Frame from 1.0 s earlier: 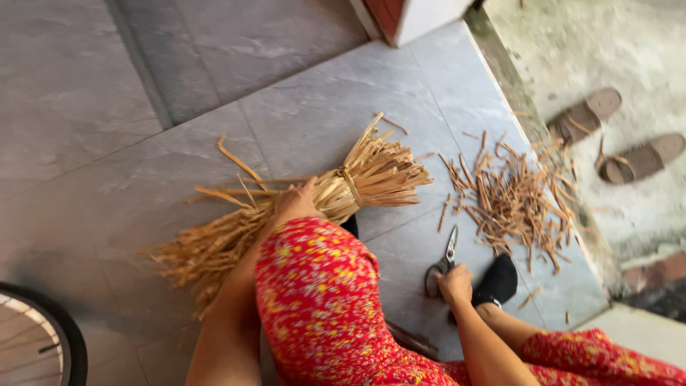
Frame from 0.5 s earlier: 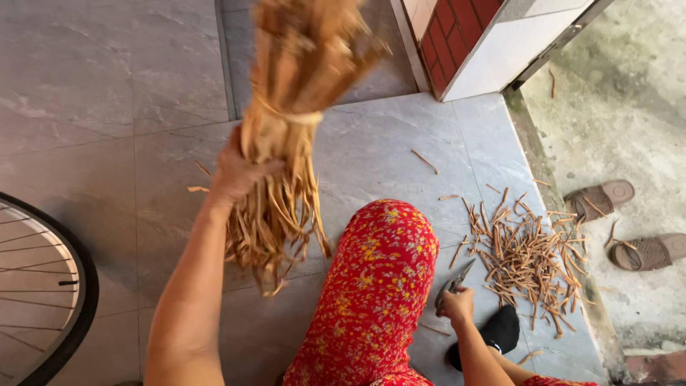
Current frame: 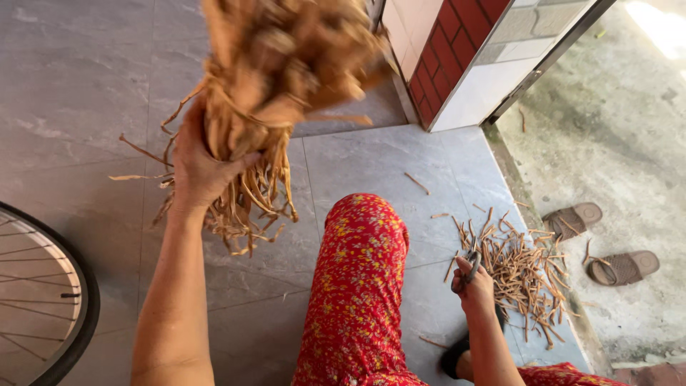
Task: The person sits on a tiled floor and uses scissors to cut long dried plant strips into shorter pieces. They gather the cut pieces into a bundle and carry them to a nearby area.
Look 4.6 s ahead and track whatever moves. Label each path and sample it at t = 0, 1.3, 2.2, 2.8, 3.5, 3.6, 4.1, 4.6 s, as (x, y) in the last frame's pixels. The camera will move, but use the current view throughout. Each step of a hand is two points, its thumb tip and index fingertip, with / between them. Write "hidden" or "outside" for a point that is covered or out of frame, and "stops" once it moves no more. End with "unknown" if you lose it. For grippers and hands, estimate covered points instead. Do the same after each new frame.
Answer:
tied bundle of dried strips: (252, 123) (420, 141) (483, 51) outside outside outside outside outside
black-handled scissors: (469, 270) (435, 170) (463, 94) outside outside outside outside outside
left hand: (265, 158)/(209, 95) (411, 173)/(415, 125) (481, 62)/(417, 68) outside outside outside outside outside
right hand: (460, 261)/(463, 265) (428, 182)/(426, 187) (466, 2)/(452, 37) outside outside outside outside outside

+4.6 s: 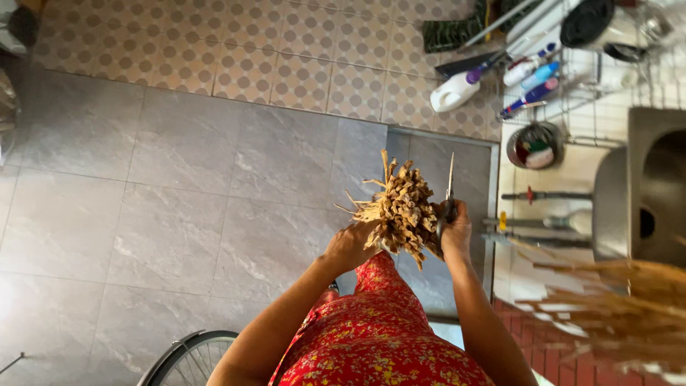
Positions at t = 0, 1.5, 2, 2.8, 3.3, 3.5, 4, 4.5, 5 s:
tied bundle of dried strips: (401, 211) (427, 162) stops
black-handled scissors: (448, 200) (411, 232) (416, 212) outside outside outside outside (528, 332) (569, 274)
thicker tied bundle of dried strips: (616, 311) hidden hidden outside outside outside outside outside outside
left hand: (376, 249)/(379, 217) (351, 250)/(350, 234) (357, 246)/(359, 231) (439, 277)/(448, 267) (477, 321)/(487, 311) (479, 323)/(488, 311) outside/(576, 378) (488, 349)/(511, 311) (394, 252)/(394, 226)
right hand: (440, 206)/(442, 203) (401, 235)/(403, 228) (403, 223)/(414, 216) outside outside outside outside (488, 320)/(528, 308) (526, 277)/(556, 250)

